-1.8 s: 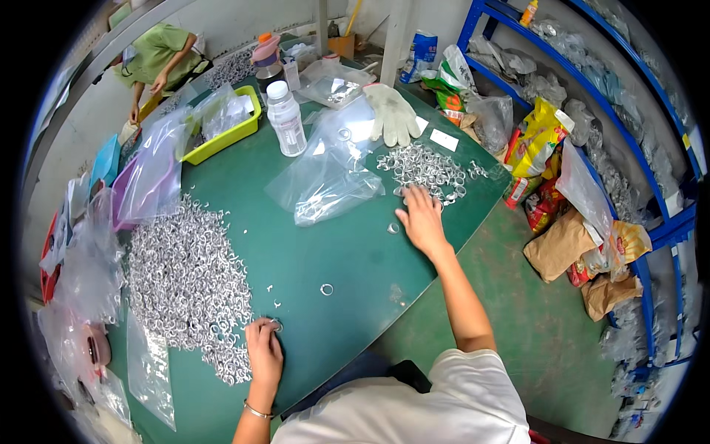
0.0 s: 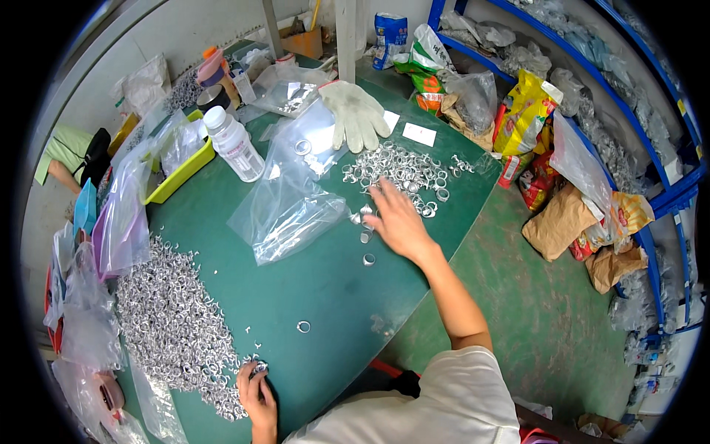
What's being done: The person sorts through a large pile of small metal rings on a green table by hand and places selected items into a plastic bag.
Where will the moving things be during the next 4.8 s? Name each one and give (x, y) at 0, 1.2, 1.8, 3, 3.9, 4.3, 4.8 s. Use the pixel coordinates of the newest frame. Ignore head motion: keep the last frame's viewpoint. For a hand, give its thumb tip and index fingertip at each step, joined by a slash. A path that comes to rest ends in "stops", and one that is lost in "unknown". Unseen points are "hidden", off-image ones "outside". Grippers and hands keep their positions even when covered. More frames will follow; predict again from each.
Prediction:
left hand: (261, 381)/(264, 374) (263, 385)/(266, 374) (267, 384)/(270, 374) (269, 397)/(253, 380) (261, 360)/(258, 345) (257, 358)/(253, 347) (264, 375)/(254, 367)
right hand: (368, 217)/(376, 189) (367, 226)/(376, 194) (383, 206)/(391, 182) (289, 356)/(273, 346) (273, 358)/(263, 349) (269, 361)/(258, 349) (262, 368)/(263, 365)

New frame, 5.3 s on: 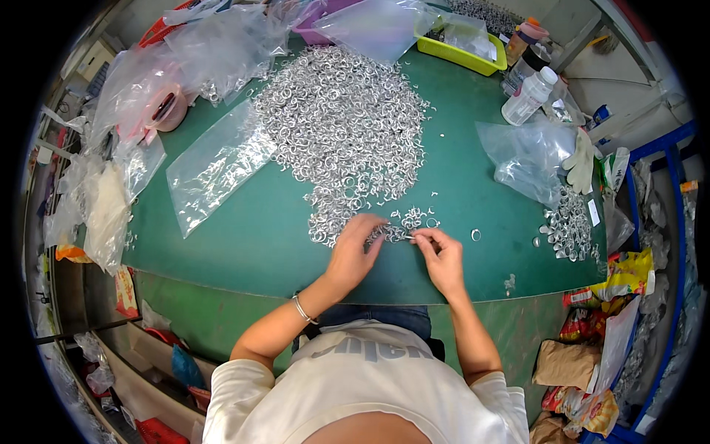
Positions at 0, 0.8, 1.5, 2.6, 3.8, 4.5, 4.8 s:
handful of small metal rings: hidden hidden (402, 246) hidden (373, 272) hidden hidden
left hand: (383, 239)/(386, 223) (382, 235)/(389, 218) (400, 239)/(409, 238) (379, 246)/(376, 231) (368, 256)/(384, 256) (334, 231)/(326, 217) (312, 231)/(308, 225)
right hand: (418, 237)/(414, 235) (428, 242)/(432, 229) (434, 240)/(438, 224) (442, 228)/(442, 217) (396, 251)/(394, 235) (354, 245)/(343, 218) (396, 232)/(390, 216)

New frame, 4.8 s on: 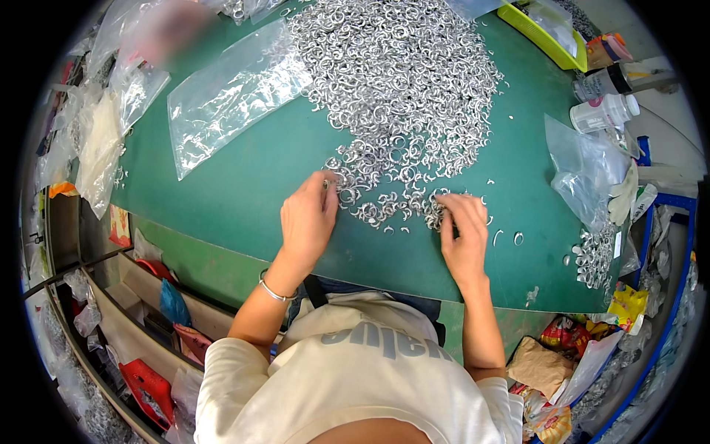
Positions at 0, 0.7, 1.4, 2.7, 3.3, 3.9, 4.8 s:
handful of small metal rings: hidden (381, 243) hidden (381, 218) (372, 220) stops
left hand: (340, 191)/(337, 183) (389, 213)/(405, 224) (397, 175)/(392, 164) (388, 194)/(397, 204) (378, 193)/(398, 200) (378, 202)/(399, 195) (371, 190)/(393, 194)
right hand: (440, 214)/(439, 195) (409, 220)/(408, 200) (431, 189)/(438, 166) (418, 185)/(423, 166) (404, 152)/(406, 138) (416, 139)/(419, 125) (396, 178)/(393, 162)

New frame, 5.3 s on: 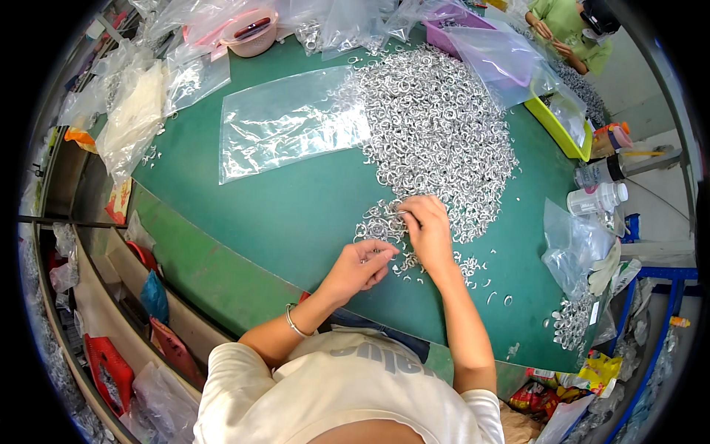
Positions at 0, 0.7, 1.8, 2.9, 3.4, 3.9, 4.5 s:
large clear plastic bag: (496, 62) (496, 62) (481, 55) outside hidden hidden hidden
handful of small metal rings: (369, 260) (382, 274) (368, 248) (364, 250) (370, 238) (363, 234) (357, 229)
left hand: (390, 253)/(397, 254) (392, 247)/(406, 260) (385, 252)/(391, 238) (378, 257)/(385, 240) (386, 247)/(393, 233) (375, 238)/(380, 226) (376, 203)/(387, 211)
right hand: (405, 215)/(403, 206) (410, 223)/(418, 221) (504, 69)/(501, 80) unknown

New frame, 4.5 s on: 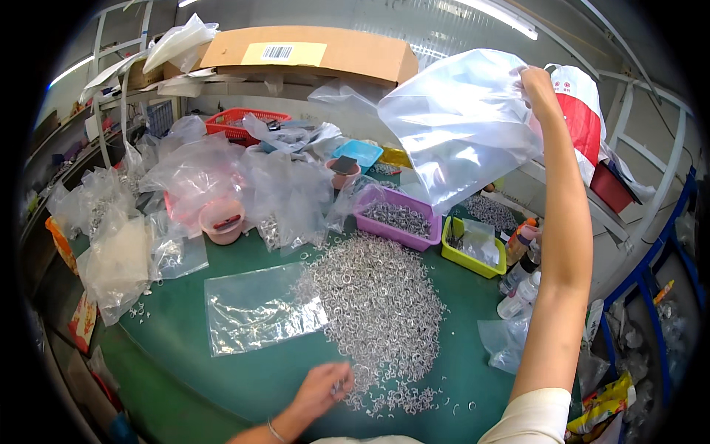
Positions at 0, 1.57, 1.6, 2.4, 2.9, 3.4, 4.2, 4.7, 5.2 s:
large clear plastic bag: (460, 122) (478, 99) (478, 99) (455, 110) (485, 137) hidden hidden hidden hidden
handful of small metal rings: (336, 386) hidden hidden hidden (351, 312) (367, 408) (342, 403) (326, 399) (338, 408)
left hand: (347, 367)/(355, 371) (471, 112)/(469, 114) (470, 111)/(469, 113) (437, 108)/(438, 113) (348, 292)/(370, 283) (365, 401)/(379, 389) (348, 388)/(346, 380) (331, 387)/(336, 386) (343, 389)/(353, 392)
right hand: (520, 78)/(512, 74) (525, 96)/(524, 94) (517, 89)/(518, 81) (445, 100)/(451, 95) (435, 285)/(435, 275) (392, 402)/(385, 395) (375, 382)/(375, 370) (371, 386)/(377, 360) (375, 382)/(378, 359)

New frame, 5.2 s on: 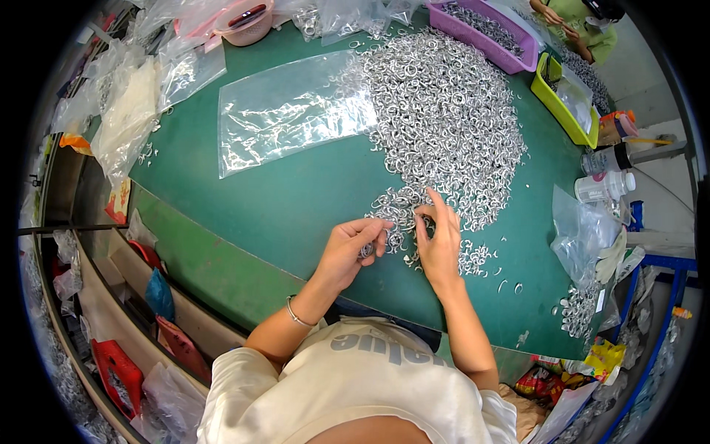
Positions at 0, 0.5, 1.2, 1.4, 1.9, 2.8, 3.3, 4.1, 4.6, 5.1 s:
handful of small metal rings: (366, 249) (389, 241) (388, 241) (387, 252) (389, 247) (355, 228) hidden hidden (394, 258) (383, 276)
left hand: (377, 222)/(389, 228) (406, 237)/(418, 228) (407, 233)/(415, 232) (398, 222)/(410, 219) (416, 244)/(425, 236) (378, 218)/(380, 211) (397, 203)/(394, 195) (404, 200)/(405, 196) (404, 227)/(420, 239) (393, 253)/(404, 258)
right hand: (419, 218)/(431, 189) (416, 242)/(436, 225) (422, 241)/(447, 208) (456, 235)/(442, 213) (445, 242)/(417, 241) (420, 213)/(425, 205) (432, 202)/(434, 198) (437, 214)/(441, 208) (423, 246)/(419, 237) (415, 224)/(412, 207)

